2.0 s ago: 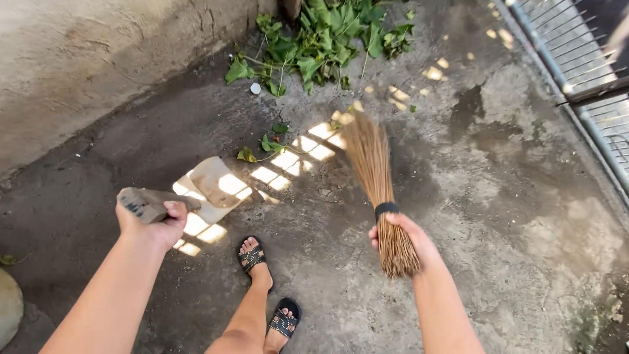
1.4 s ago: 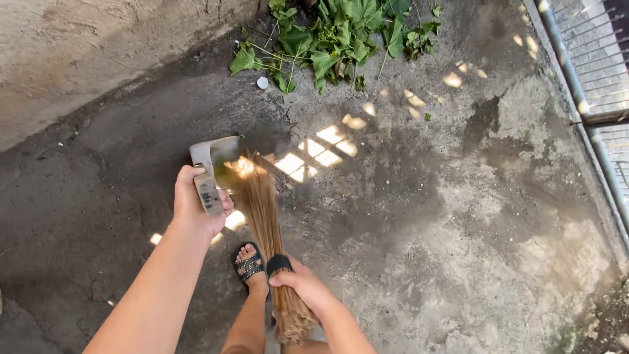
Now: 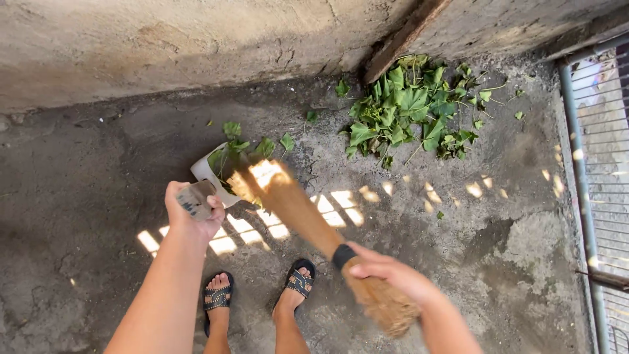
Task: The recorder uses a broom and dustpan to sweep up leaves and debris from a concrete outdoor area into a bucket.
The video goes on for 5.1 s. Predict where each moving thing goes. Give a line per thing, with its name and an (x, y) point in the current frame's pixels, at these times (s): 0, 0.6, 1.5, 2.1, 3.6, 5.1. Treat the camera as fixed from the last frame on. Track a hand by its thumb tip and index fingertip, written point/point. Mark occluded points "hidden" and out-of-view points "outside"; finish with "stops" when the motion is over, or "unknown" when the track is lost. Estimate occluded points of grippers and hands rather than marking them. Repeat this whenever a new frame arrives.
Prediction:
brown stick broom with black band: (324, 239) (251, 240) (272, 278) (324, 273) (465, 202) (326, 251)
white plastic dustpan with wooden handle: (211, 181) (197, 181) (212, 198) (280, 186) (313, 161) (251, 197)
pile of green leaves: (408, 108) (408, 108) (408, 108) (408, 108) (429, 105) (423, 116)
bunch of green leaves: (236, 159) (216, 165) (236, 200) (310, 183) (343, 152) (273, 162)
left hand: (187, 184)/(201, 189) (183, 184)/(191, 192) (199, 195)/(208, 203) (235, 173)/(247, 187) (286, 149)/(293, 160) (251, 198)/(252, 202)
right hand: (354, 268)/(348, 244) (267, 272)/(272, 253) (255, 299)/(261, 292) (342, 307)/(324, 303) (467, 238)/(472, 212) (347, 287)/(338, 258)

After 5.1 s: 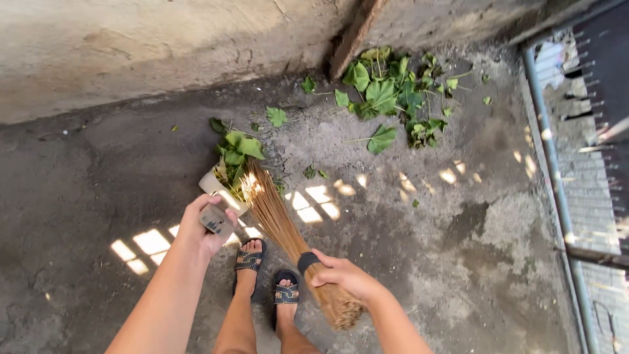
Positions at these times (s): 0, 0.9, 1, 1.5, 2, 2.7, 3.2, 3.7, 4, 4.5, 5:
brown stick broom with black band: (296, 246) outside outside outside hidden outside outside outside outside outside outside
white plastic dustpan with wooden handle: (218, 197) outside outside outside hidden hidden hidden hidden hidden outside outside
bunch of green leaves: (236, 160) outside outside hidden hidden hidden hidden hidden hidden hidden hidden
left hand: (217, 197)/(221, 202) outside outside outside unknown
right hand: (316, 280)/(311, 252) outside/(299, 353) outside outside unknown

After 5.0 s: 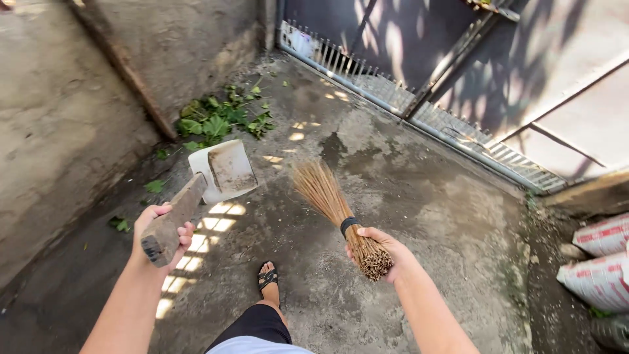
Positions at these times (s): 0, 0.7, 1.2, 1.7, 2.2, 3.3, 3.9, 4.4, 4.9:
brown stick broom with black band: (342, 216) (381, 139) (350, 85) (319, 44) (308, 41) (300, 91) (291, 38) (299, 76) (309, 36)
white plastic dustpan with wooden handle: (202, 183) (262, 133) (251, 112) (240, 127) (263, 103) (259, 105) (265, 122) (260, 119) (262, 104)
pile of green leaves: (221, 118) (221, 118) (221, 118) (221, 118) (221, 118) (221, 118) (221, 118) (232, 110) (248, 82)
left hand: (167, 209)/(178, 207) (232, 125)/(243, 138) (225, 110)/(237, 123) (216, 129)/(232, 139) (258, 108)/(268, 111) (259, 109)/(265, 112) (265, 131)/(270, 130) (259, 122)/(264, 124) (259, 106)/(266, 108)
right hand: (361, 230)/(352, 236) (402, 150)/(388, 155) (366, 88)/(356, 97) (329, 42)/(326, 53) (314, 46)/(315, 50) (315, 76)/(313, 93) (299, 36)/(301, 44) (313, 60)/(309, 75) (316, 33)/(319, 41)

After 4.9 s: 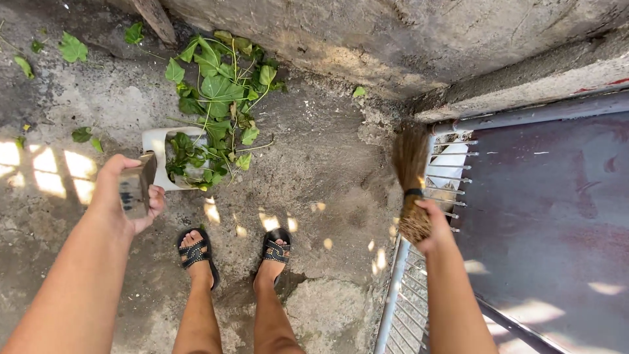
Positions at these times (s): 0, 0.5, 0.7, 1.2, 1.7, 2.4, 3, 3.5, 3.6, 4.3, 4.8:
brown stick broom with black band: (413, 183) (201, 231) (218, 226) (276, 126) (225, 208) (139, 264) (96, 256) (128, 188) (126, 163) (4, 258) outside
white plastic dustpan with wooden handle: (155, 163) (141, 151) (121, 157) (103, 188) (81, 190) (24, 211) outside outside outside outside outside
pile of green leaves: (218, 103) (197, 89) (150, 78) (150, 78) (1, 132) outside outside outside outside outside outside
left hand: (136, 162)/(147, 175) (128, 158)/(141, 168) (101, 160)/(118, 171) outside/(57, 185) (27, 191)/(60, 194) outside/(29, 222) outside outside outside outside outside
right hand: (418, 202)/(412, 204) (204, 268)/(221, 246) (244, 252)/(248, 234) (283, 154)/(286, 147) (262, 236)/(265, 217) (163, 306)/(188, 269) (108, 295)/(149, 261) (144, 242)/(179, 195) (143, 216)/(173, 168) (36, 282)/(56, 263) outside

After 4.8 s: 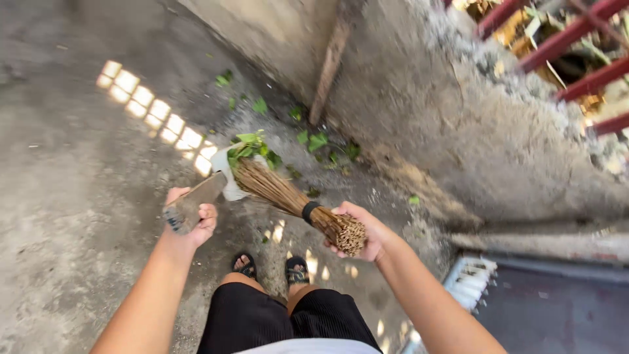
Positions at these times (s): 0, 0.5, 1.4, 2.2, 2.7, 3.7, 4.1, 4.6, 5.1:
brown stick broom with black band: (298, 204) (199, 261) outside outside outside outside outside outside outside
white plastic dustpan with wooden handle: (220, 180) (97, 267) outside outside outside outside outside outside outside
pile of green leaves: (248, 152) (141, 210) outside outside outside outside outside outside hidden
left hand: (187, 186)/(204, 190) (40, 299)/(82, 287) outside outside outside outside outside outside outside
right hand: (337, 210)/(319, 222) (250, 231)/(243, 261) outside outside outside outside outside outside outside

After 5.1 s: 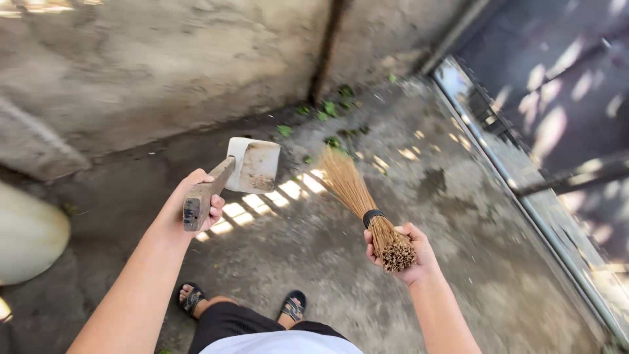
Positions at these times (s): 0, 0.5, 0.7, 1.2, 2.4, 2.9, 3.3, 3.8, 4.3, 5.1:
brown stick broom with black band: (365, 206) (471, 245) (474, 235) (454, 186) (420, 148) (387, 135) (375, 160) (429, 94) (447, 72) (455, 70)
white plastic dustpan with wooden handle: (233, 167) (355, 189) (362, 181) (369, 155) (339, 151) (320, 146) (319, 144) (335, 136) (363, 120) (367, 112)
left hand: (210, 177)/(219, 181) (329, 169)/(334, 180) (341, 162)/(342, 169) (353, 145)/(357, 154) (314, 137)/(325, 141) (299, 141)/(311, 143) (303, 140)/(314, 143) (321, 123)/(319, 133) (370, 100)/(366, 107) (379, 89)/(369, 104)
right hand: (399, 227)/(373, 225) (488, 264)/(467, 251) (494, 255)/(473, 245) (458, 194)/(448, 197) (437, 150)/(428, 157) (390, 143)/(390, 144) (395, 163)/(382, 166) (435, 97)/(430, 98) (450, 69)/(446, 75) (461, 71)/(459, 78)

